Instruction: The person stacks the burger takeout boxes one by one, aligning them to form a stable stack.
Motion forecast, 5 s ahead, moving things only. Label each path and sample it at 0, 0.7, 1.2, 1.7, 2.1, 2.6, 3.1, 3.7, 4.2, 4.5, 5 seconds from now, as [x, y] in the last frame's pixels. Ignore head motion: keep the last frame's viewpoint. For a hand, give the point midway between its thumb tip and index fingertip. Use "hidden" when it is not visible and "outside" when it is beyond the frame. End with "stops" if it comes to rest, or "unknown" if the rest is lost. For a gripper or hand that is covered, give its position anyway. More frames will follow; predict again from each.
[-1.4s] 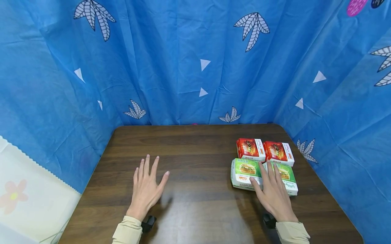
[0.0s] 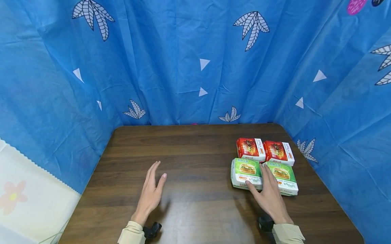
left hand: [160, 169] [164, 173] [167, 177] [170, 179] [170, 180] [170, 180] [170, 180] [170, 179] [170, 177] [173, 176] [174, 177]

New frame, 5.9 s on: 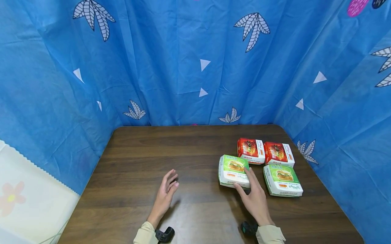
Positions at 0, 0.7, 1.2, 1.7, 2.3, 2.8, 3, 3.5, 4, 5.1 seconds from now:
green and white burger box: [235, 171] [224, 174] [216, 177] [209, 179] [206, 181] stops
left hand: [175, 178] [176, 179] [176, 179] [178, 180] [180, 180] [190, 181] [194, 182] stops
right hand: [240, 178] [230, 180] [221, 182] [214, 185] [210, 187] [210, 188] [209, 188] [208, 188] [209, 187] [229, 177]

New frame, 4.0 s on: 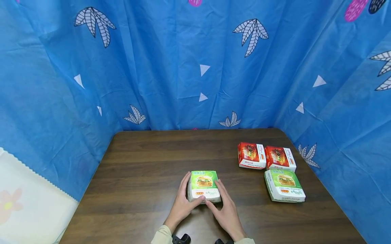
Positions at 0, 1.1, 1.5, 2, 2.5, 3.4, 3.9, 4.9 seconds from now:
right hand: [210, 192] [230, 182] [240, 180] [251, 180] [261, 180] [280, 183] [286, 186] [295, 193]

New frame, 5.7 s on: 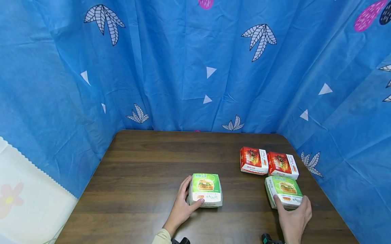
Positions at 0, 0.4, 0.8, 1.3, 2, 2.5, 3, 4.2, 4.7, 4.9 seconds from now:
green and white burger box: [284, 192] [281, 190] [276, 187] [266, 184] [253, 180] [241, 181] [232, 183] [220, 180] stops
right hand: [295, 199] [292, 197] [288, 194] [278, 189] [263, 184] [252, 185] [241, 188] [229, 187] [227, 185] [224, 185]

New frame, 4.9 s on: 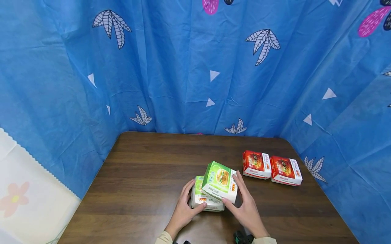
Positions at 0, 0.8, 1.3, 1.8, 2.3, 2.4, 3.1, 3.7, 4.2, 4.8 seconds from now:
green and white burger box: [206, 194] [207, 203] [207, 206] stops
green and white burger box: [220, 182] [214, 185] [211, 186] stops
right hand: [227, 188] [219, 191] [216, 191] unknown

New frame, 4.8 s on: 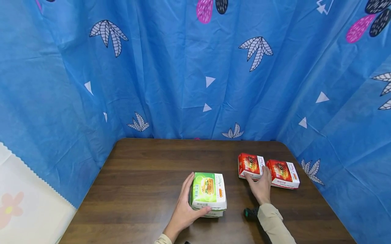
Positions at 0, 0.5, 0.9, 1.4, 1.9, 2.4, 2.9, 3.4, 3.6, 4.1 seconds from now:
red and white burger box: [252, 167] [248, 166] [246, 165] [244, 165] [241, 168] [240, 170] [238, 176] stops
right hand: [257, 171] [255, 173] [253, 170] [249, 170] [248, 173] [246, 177] [243, 184] stops

